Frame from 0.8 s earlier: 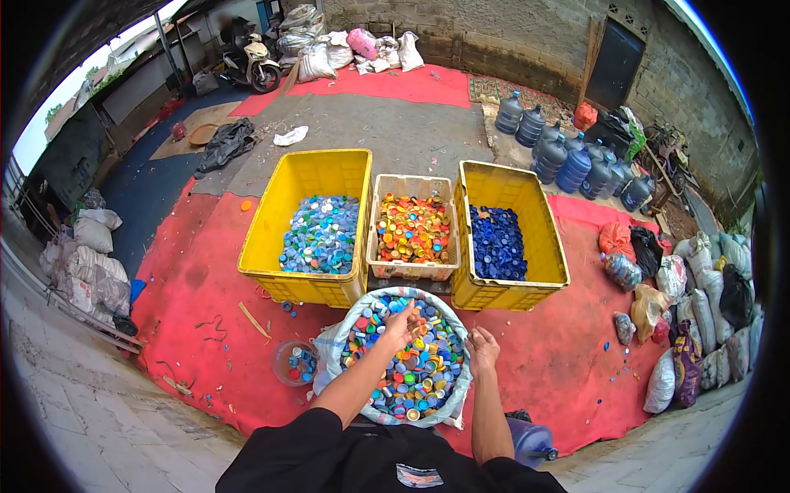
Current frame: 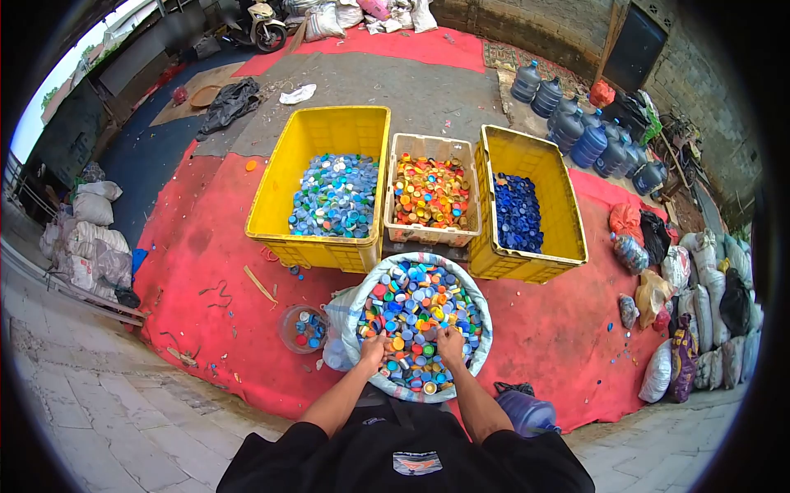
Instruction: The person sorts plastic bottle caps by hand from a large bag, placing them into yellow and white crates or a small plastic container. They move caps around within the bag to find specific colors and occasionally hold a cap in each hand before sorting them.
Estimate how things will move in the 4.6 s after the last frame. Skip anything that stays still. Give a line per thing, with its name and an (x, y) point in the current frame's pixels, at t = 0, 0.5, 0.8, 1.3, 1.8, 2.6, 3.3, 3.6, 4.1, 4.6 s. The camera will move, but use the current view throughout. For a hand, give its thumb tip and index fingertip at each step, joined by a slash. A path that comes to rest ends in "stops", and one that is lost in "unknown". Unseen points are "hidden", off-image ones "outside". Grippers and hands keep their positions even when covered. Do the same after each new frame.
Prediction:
dark blue bottle caps: hidden hidden hidden hidden (452, 339) (458, 362) hidden hidden hidden (451, 339)
blue bottle cap: hidden hidden hidden hidden hidden hidden (386, 315) (367, 340) hidden hidden
left hand: (385, 332)/(391, 343) (378, 338)/(378, 342) (369, 349)/(370, 352) (369, 345)/(370, 348) (408, 294)/(405, 289) (417, 286)/(410, 279) (383, 312)/(386, 310) (367, 324)/(369, 331) (390, 315)/(387, 307) (402, 309)/(396, 306)
right hand: (439, 326)/(442, 337) (418, 316)/(422, 311) (396, 293)/(405, 285) (396, 293)/(412, 285) (459, 333)/(456, 332) (464, 353)/(460, 350) (430, 305)/(434, 302) (418, 284)/(416, 276) (432, 285)/(435, 279) (452, 335)/(450, 329)

